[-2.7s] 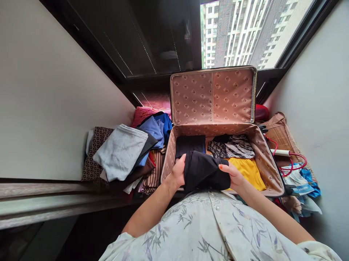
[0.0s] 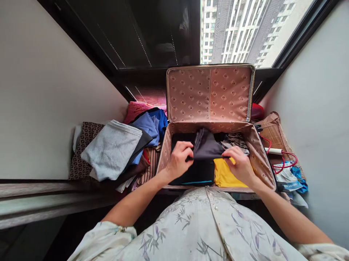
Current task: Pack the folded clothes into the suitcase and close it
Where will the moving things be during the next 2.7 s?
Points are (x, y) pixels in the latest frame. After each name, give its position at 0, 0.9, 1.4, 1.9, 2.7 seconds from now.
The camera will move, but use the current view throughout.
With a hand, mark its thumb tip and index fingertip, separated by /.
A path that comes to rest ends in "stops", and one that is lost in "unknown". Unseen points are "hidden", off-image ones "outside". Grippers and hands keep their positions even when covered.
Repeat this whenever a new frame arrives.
black folded garment: (207, 146) (203, 153) (202, 154) (205, 147) (210, 145)
left hand: (191, 159)/(192, 159) (195, 152)/(190, 149) (199, 154)/(193, 151) unknown
right hand: (225, 157)/(222, 159) (211, 156)/(213, 152) (208, 156)/(212, 154) (212, 147)/(214, 147) (210, 162)/(208, 154)

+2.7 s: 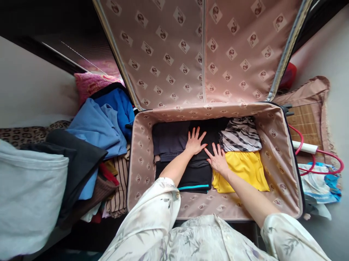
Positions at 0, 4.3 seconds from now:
black folded garment: (206, 135) (191, 156)
light gray folded garment: (27, 203) (170, 179)
left hand: (206, 144)/(206, 131) (166, 177)/(170, 172)
right hand: (207, 158)/(204, 148) (184, 181)/(188, 167)

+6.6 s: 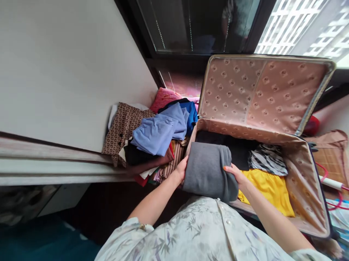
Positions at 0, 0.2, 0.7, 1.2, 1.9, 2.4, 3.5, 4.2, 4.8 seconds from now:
dark gray folded garment: (209, 171) (213, 175) (213, 146) (211, 142) (209, 144) (209, 142) (210, 142) (210, 142) (214, 143)
right hand: (224, 164)/(220, 161) (225, 169)/(225, 167) (223, 144)/(223, 135) unknown

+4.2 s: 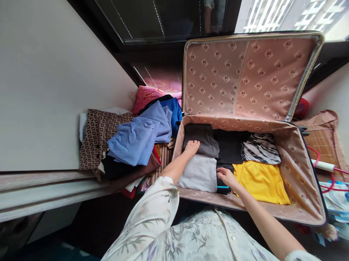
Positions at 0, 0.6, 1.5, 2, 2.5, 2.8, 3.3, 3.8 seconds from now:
dark gray folded garment: (201, 140) (202, 142) (219, 147) (206, 141) (207, 141) (204, 139) stops
left hand: (196, 145)/(199, 143) (220, 163)/(220, 155) (207, 153)/(209, 147) (203, 124)/(200, 123) unknown

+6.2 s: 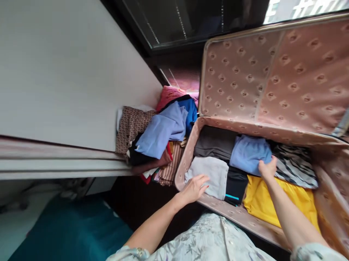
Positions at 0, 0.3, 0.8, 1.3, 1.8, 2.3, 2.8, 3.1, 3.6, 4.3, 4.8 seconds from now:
light blue folded garment with label: (154, 137) (154, 137) (149, 129) (196, 176) (247, 191) (248, 192) (248, 191) (248, 191) (248, 192) (242, 190) (241, 191)
left hand: (206, 186)/(211, 180) (170, 152)/(164, 142) (144, 141)/(147, 133) (185, 193)/(197, 188) (237, 206)/(247, 210) (229, 188)/(234, 174) (232, 187)/(232, 182) (231, 188)/(235, 180) (230, 180)/(236, 174) (264, 183)/(262, 185) (253, 188)/(254, 193)

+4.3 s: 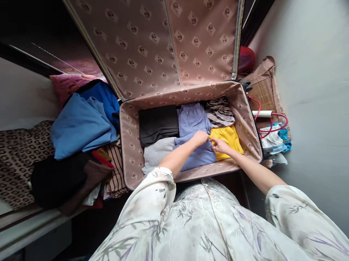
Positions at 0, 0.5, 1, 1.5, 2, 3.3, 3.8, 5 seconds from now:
left hand: (207, 138)/(208, 140) (203, 146)/(205, 148) unknown
right hand: (213, 148)/(209, 143) (214, 143)/(212, 144) (212, 139)/(211, 138) (204, 146)/(206, 144) (204, 144)/(203, 140) (190, 153)/(189, 147) (186, 157)/(184, 153) (183, 155)/(180, 149)

